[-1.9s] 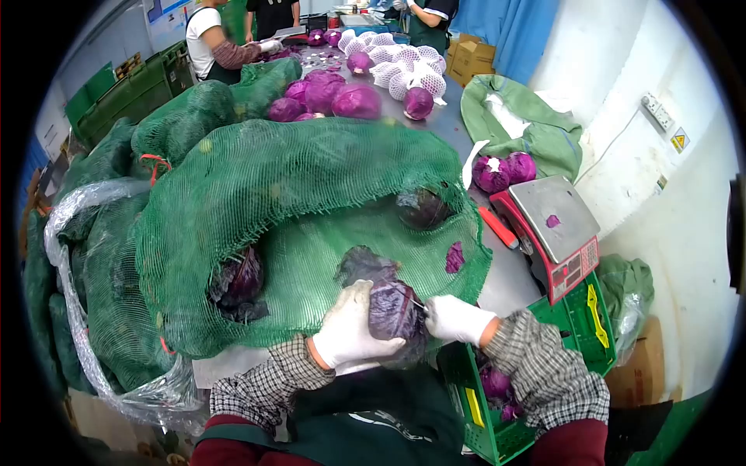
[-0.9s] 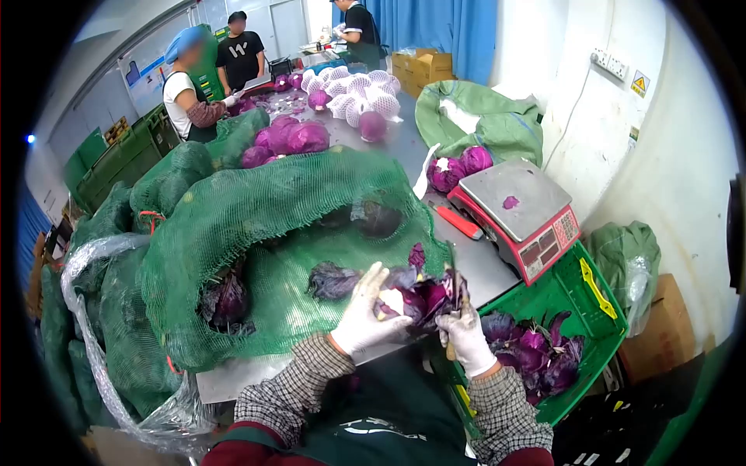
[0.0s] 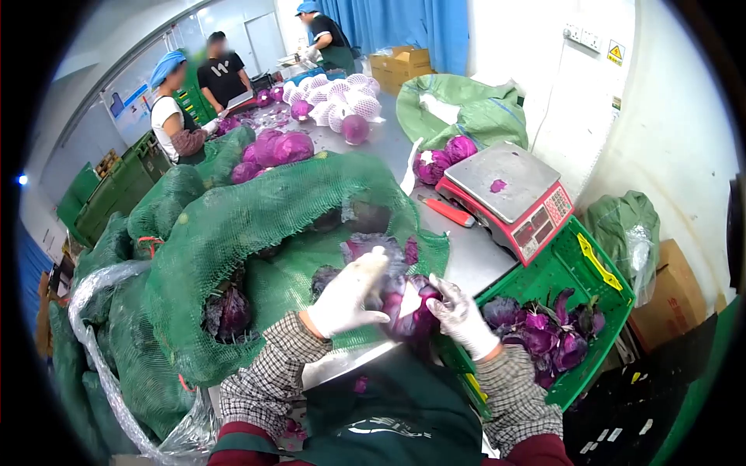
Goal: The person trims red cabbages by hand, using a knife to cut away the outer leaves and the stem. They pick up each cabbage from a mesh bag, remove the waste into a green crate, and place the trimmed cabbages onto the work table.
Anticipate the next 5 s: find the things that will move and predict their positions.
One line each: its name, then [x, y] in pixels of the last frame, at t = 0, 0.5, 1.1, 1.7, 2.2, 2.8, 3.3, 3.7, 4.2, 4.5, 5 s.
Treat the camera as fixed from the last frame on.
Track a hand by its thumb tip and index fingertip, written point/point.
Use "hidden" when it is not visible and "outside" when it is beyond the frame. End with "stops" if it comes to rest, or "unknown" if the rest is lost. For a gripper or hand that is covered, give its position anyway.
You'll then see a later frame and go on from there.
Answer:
red cabbage: [407, 308] [425, 299] [431, 296] [391, 313] [395, 305] [372, 296] [358, 317] [352, 321] [355, 329] [323, 308] [394, 305]
curved knife with wooden handle: [493, 320] [459, 308] [459, 291] [458, 273] [526, 290] [501, 315] [400, 320] [524, 288] [486, 297] [483, 304] [436, 294]
purple cabbage leaf: hidden hidden hidden [437, 285] [497, 353] [497, 353] hidden hidden hidden hidden hidden
left hand: [387, 319]/[386, 254] [437, 332]/[404, 270] [443, 324]/[425, 268] [382, 351]/[364, 283] [391, 338]/[393, 276] [368, 327]/[359, 263] [348, 360]/[336, 290] [357, 352]/[332, 292] [367, 366]/[339, 300] [295, 302]/[313, 291] [389, 341]/[379, 279]
right hand: [430, 305]/[435, 282] [453, 327]/[455, 310] [455, 303]/[459, 281] [454, 285]/[450, 279] [516, 318]/[526, 298] [494, 320]/[495, 311] [403, 325]/[401, 321] [515, 305]/[521, 293] [469, 326]/[470, 313] [472, 325]/[471, 312] [419, 308]/[423, 287]

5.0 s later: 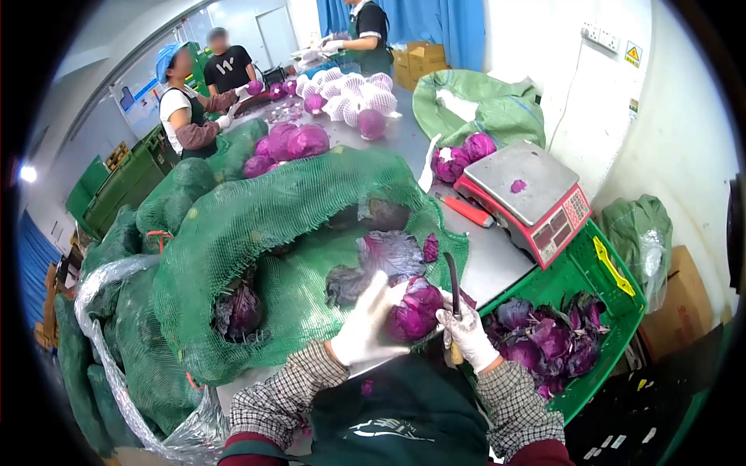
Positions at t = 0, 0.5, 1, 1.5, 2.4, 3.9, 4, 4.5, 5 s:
red cabbage: [413, 309] [436, 314] [442, 308] [394, 324] [399, 309] [346, 338] [346, 339] [358, 340] [363, 346]
curved knife with wooden handle: [455, 297] [459, 290] [463, 283] [468, 276] [412, 286] hidden [487, 282] [403, 330] [451, 312]
small cabbage leaf strip: hidden hidden hidden hidden hidden [431, 306] [471, 297] hidden hidden
left hand: [406, 345]/[398, 282] [442, 346]/[431, 285] [448, 336]/[436, 281] [391, 364]/[393, 299] [399, 341]/[400, 274] [353, 370]/[324, 311] [351, 373]/[326, 313] [368, 370]/[338, 312] [364, 389]/[355, 328]
right hand: [438, 312]/[441, 290] [457, 328]/[465, 298] [467, 294]/[464, 290] [470, 289]/[466, 294] [422, 316]/[416, 293] [441, 310]/[437, 304] [482, 301]/[483, 292] [385, 352]/[387, 338] [441, 300]/[441, 299]

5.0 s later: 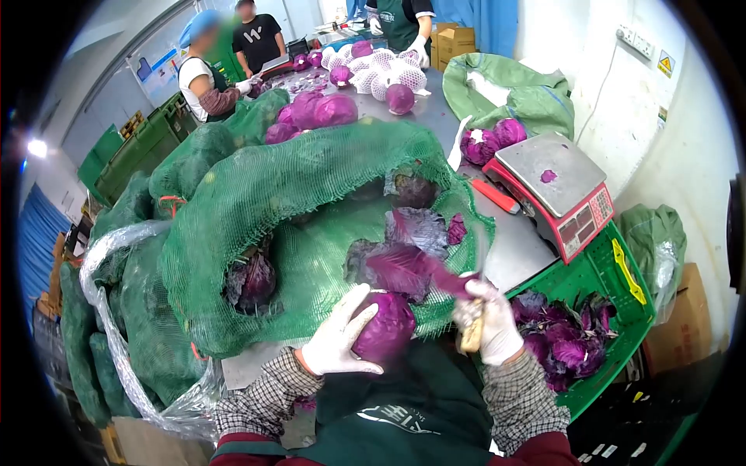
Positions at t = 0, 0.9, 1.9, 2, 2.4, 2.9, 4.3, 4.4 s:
red cabbage: [382, 326] [481, 159] [406, 110] [388, 100] [388, 100] [388, 100] hidden hidden
red cabbage: [413, 190] [413, 190] [413, 190] [413, 190] [413, 190] [422, 195] [483, 259] [484, 258]
curved knife with wooden handle: [478, 297] [525, 247] [527, 251] [527, 247] [527, 240] [527, 241] [499, 285] [503, 280]
left hand: [379, 371]/[378, 307] [456, 136]/[467, 137] [427, 101]/[421, 93] [430, 90]/[426, 82] [403, 206]/[389, 202] [446, 187]/[422, 165] [485, 291]/[471, 221] [486, 289]/[472, 222]
right hand: [470, 284]/[469, 283] [515, 262]/[514, 255] [515, 257]/[513, 260] [514, 257]/[512, 262] [516, 250]/[512, 258] [516, 251]/[512, 257] [500, 299]/[501, 291] [502, 294]/[502, 290]

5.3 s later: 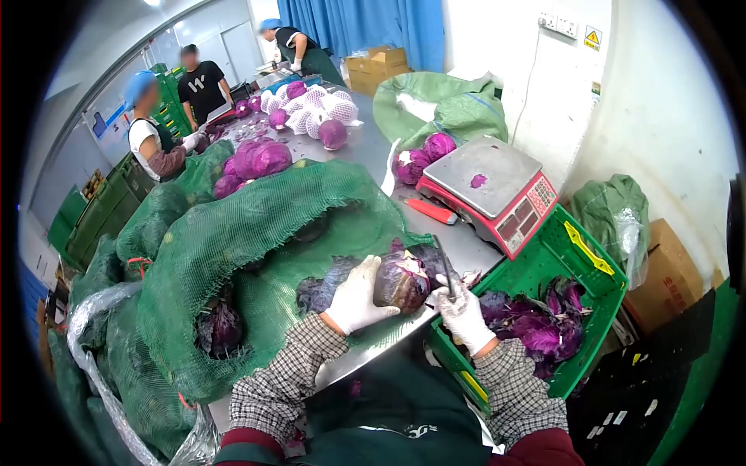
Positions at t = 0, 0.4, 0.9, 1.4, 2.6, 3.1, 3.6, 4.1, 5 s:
red cabbage: [400, 283] [400, 299] [402, 312] [396, 313] [410, 312] [371, 320] [377, 317] [379, 309] [379, 311]
curved knife with wooden handle: [449, 277] [430, 275] [438, 295] [426, 294] hidden [485, 327] [412, 303] [418, 312] [412, 313]
left hand: [396, 312]/[374, 257] [401, 327]/[394, 261] [415, 341]/[392, 285] [408, 345]/[383, 289] [425, 332]/[404, 280] [373, 353]/[346, 297] [375, 346]/[355, 289] [376, 333]/[357, 282] [386, 342]/[356, 285]
right hand: [433, 294]/[437, 279] [427, 297]/[421, 276] [432, 312]/[430, 298] [424, 315]/[425, 302] [430, 313]/[432, 281] [487, 284]/[478, 293] [412, 321]/[407, 300] [424, 329]/[420, 321] [416, 335]/[412, 331]

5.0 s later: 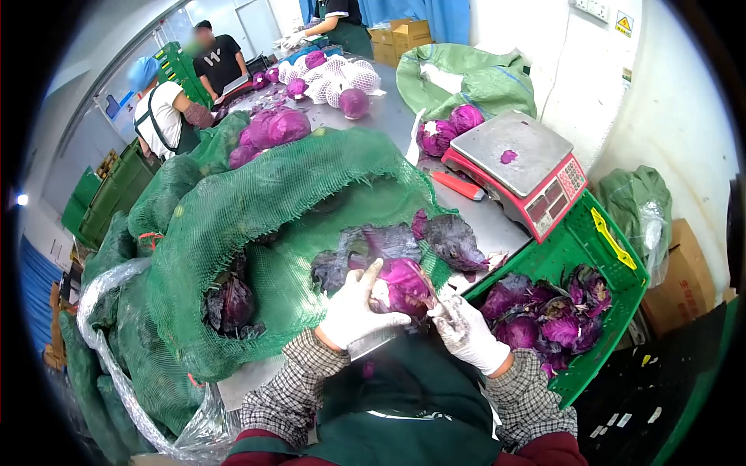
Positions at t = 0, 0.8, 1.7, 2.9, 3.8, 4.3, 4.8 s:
red cabbage: [400, 290] [405, 290] [389, 294] [383, 270] [413, 296] [408, 306] [372, 308]
curved knife with wooden handle: [435, 295] [444, 279] [455, 276] hidden hidden hidden [471, 277]
purple cabbage leaf: hidden hidden [439, 284] [493, 302] hidden hidden hidden
purple cabbage leaf: hidden hidden hidden hidden hidden [445, 277] [437, 295]
left hand: [405, 325]/[376, 261] [411, 327]/[391, 256] [394, 332]/[359, 265] [383, 263]/[355, 242] [430, 319]/[402, 264] [420, 332]/[401, 282] [363, 345]/[351, 283]
right hand: [438, 319]/[433, 315] [432, 295]/[437, 272] [448, 283]/[442, 285] [507, 310]/[511, 301] [437, 304]/[444, 274] [466, 280]/[463, 266] [475, 305]/[473, 290]

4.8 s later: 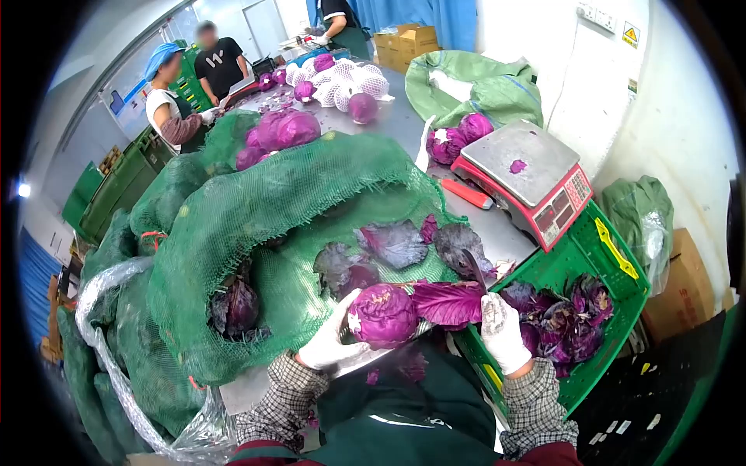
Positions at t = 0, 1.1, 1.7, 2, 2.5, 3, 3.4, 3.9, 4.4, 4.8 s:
red cabbage: [384, 316] [401, 299] [395, 284] [369, 270] [393, 284] [368, 270] [391, 294] [383, 285] [414, 292] [416, 285]
curved knife with wooden handle: [480, 285] hidden hidden [513, 293] [394, 293] [506, 286] [457, 263] [514, 323] [459, 301] [440, 296]
purple cabbage leaf: [448, 303] [556, 317] stops
left hand: [374, 352]/[361, 290] [368, 297]/[389, 275] [353, 274]/[387, 263] [323, 268]/[370, 258] [376, 284]/[391, 278] [319, 269]/[365, 256] [372, 289]/[403, 267] [387, 300]/[362, 256] [428, 325]/[395, 256] [438, 309]/[408, 258]
right hand: [484, 313]/[482, 298] [449, 321]/[449, 291] [407, 342]/[403, 336] [499, 322]/[503, 313] [403, 316]/[404, 295] [486, 316]/[492, 303] [427, 295]/[433, 266] [503, 334]/[494, 323] [461, 334]/[461, 311] [442, 306]/[444, 278]

